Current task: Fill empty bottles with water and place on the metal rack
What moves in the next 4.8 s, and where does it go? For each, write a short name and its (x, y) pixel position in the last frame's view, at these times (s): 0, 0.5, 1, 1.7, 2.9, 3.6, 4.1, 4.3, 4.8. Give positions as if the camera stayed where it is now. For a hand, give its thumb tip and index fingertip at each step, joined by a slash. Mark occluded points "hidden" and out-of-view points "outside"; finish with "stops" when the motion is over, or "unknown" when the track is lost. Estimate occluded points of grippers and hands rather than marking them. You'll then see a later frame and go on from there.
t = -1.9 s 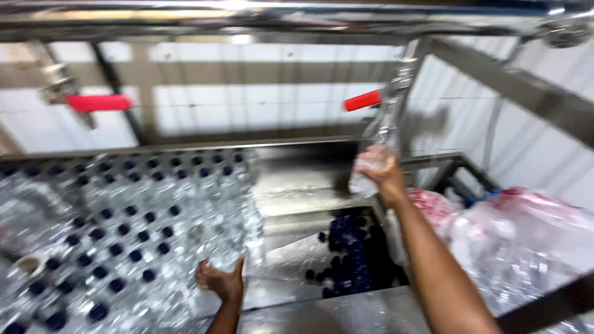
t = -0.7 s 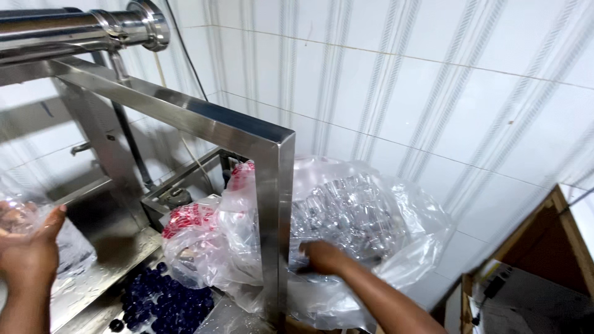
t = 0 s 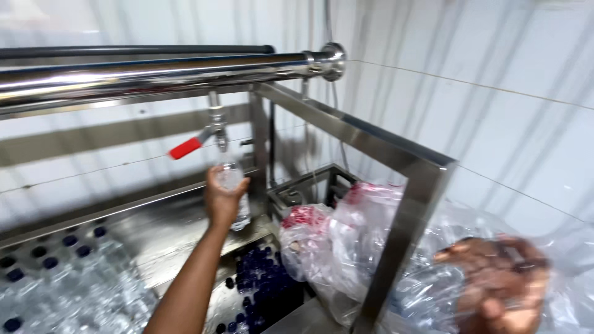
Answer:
clear plastic bottle: (232, 193) (205, 192) (202, 197) (184, 207) (141, 305) (148, 297) hidden hidden hidden
clear plastic bottle: (492, 264) (260, 193) (255, 187) (236, 187) (226, 191) (230, 193) (233, 201) (233, 200) (238, 207)
left hand: (247, 180)/(224, 169) (244, 182)/(218, 168) (243, 183)/(218, 170) (221, 204)/(191, 190) (171, 290)/(143, 292) (172, 291)/(159, 306) (249, 177)/(232, 164) (243, 180)/(228, 169) (242, 177)/(237, 182)
right hand: (487, 303)/(504, 241) (247, 219)/(264, 184) (244, 210)/(260, 180) (226, 204)/(241, 172) (215, 199)/(231, 175) (218, 202)/(235, 174) (226, 215)/(242, 183) (285, 240)/(288, 199) (422, 313)/(448, 297)

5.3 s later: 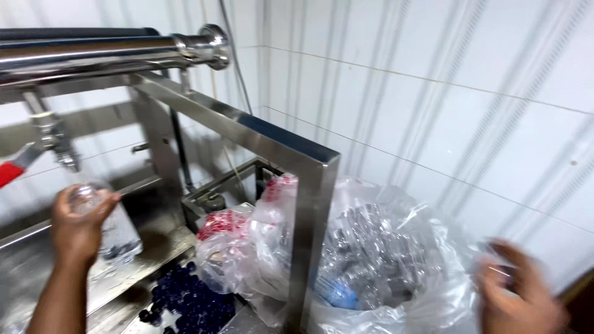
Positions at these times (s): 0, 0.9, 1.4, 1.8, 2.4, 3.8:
clear plastic bottle: (107, 223) (74, 226) (74, 225) (48, 236) (57, 216) outside
clear plastic bottle: (497, 264) (133, 195) (134, 194) (119, 201) (121, 197) (97, 212)
left hand: (119, 195)/(89, 187) (106, 194)/(78, 184) (105, 198)/(78, 187) (90, 222)/(49, 209) (90, 221)/(49, 205) outside
right hand: (492, 259)/(497, 239) (122, 244)/(152, 197) (132, 231)/(147, 186) (130, 236)/(132, 194) (134, 237)/(140, 194) (76, 241)/(99, 207)

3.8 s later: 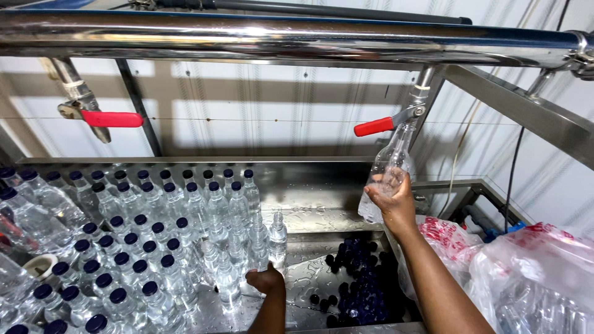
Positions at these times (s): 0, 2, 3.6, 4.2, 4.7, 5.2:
clear plastic bottle: (387, 174) (375, 210) (378, 181) (369, 177) (342, 175) (305, 193)
clear plastic bottle: hidden hidden hidden (382, 220) (372, 188) (375, 173)
left hand: (269, 259)/(253, 268) (366, 185)/(361, 179) (394, 183)/(369, 167) (370, 196)/(348, 175) (351, 190)/(327, 172) (317, 198)/(297, 189)
right hand: (367, 188)/(387, 170) outside unknown

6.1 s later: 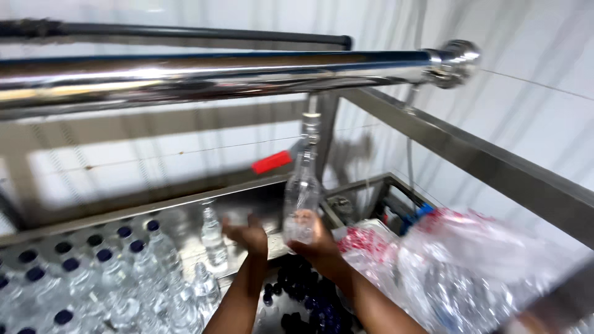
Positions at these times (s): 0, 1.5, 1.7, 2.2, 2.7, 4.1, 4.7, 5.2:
clear plastic bottle: (302, 197) (292, 209) (293, 215) (290, 210) (292, 208) (262, 210) (276, 199) (243, 213)
clear plastic bottle: hidden outside outside (330, 234) (323, 206) (300, 191) (317, 194) (285, 203)
left hand: (248, 213)/(227, 217) (303, 197)/(294, 188) (306, 200)/(294, 190) (308, 202)/(291, 176) (310, 201)/(296, 190) (283, 221)/(255, 201) (291, 217)/(264, 194) (258, 222)/(234, 212)
right hand: (288, 243)/(297, 214) outside outside (321, 261)/(352, 229) (310, 244)/(321, 215) (289, 225)/(314, 195) (315, 226)/(330, 197) (272, 221)/(291, 195)

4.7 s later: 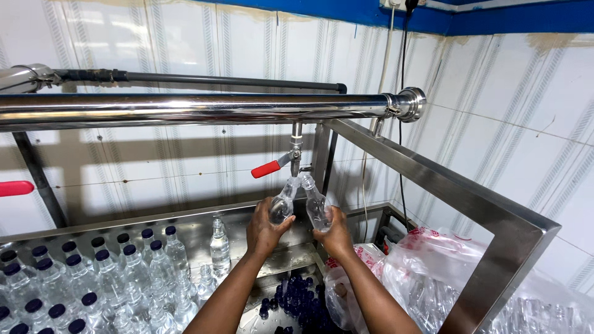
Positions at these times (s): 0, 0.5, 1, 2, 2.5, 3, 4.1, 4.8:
clear plastic bottle: (282, 204) (255, 223) (243, 242) hidden hidden hidden (234, 233) (234, 233)
clear plastic bottle: (316, 204) (289, 208) (298, 206) (296, 217) (290, 223) (294, 225) (295, 215) (293, 212)
clear plastic bottle: hidden hidden hidden hidden hidden hidden (303, 254) (265, 225)
left hand: (293, 219)/(273, 200) (267, 232)/(248, 222) (254, 242)/(233, 236) (310, 202)/(293, 193) (297, 199)/(297, 199) (303, 200)/(292, 200) (292, 213)/(295, 192) (284, 242)/(267, 218)
right hand: (314, 231)/(327, 208) (278, 221)/(294, 203) (278, 223)/(297, 211) (299, 237)/(306, 219) outside outside (306, 211)/(305, 208) (285, 211)/(293, 194)

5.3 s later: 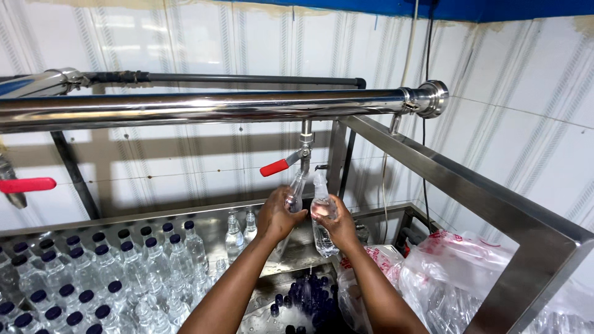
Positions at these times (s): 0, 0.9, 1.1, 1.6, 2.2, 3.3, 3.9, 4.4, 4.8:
clear plastic bottle: (323, 215) (326, 213) (328, 217) (283, 242) hidden hidden hidden (267, 223) (267, 223)
clear plastic bottle: (293, 199) (292, 207) (300, 212) (303, 205) (301, 200) (306, 210) (308, 212) (304, 207) (304, 209)
clear plastic bottle: hidden hidden hidden hidden hidden hidden hidden outside (337, 209)
left hand: (306, 213)/(293, 194) (311, 214)/(296, 195) (321, 201)/(305, 184) (317, 192)/(305, 178) (315, 191)/(304, 177) (318, 198)/(315, 190) (321, 191)/(309, 181) (321, 191)/(307, 176) (321, 191)/(305, 175)
right hand: (313, 216)/(325, 195) (318, 213)/(330, 193) (317, 213)/(328, 198) (273, 226)/(275, 218) (279, 238)/(281, 231) (368, 315)/(373, 281) outside outside (331, 247)/(354, 222)

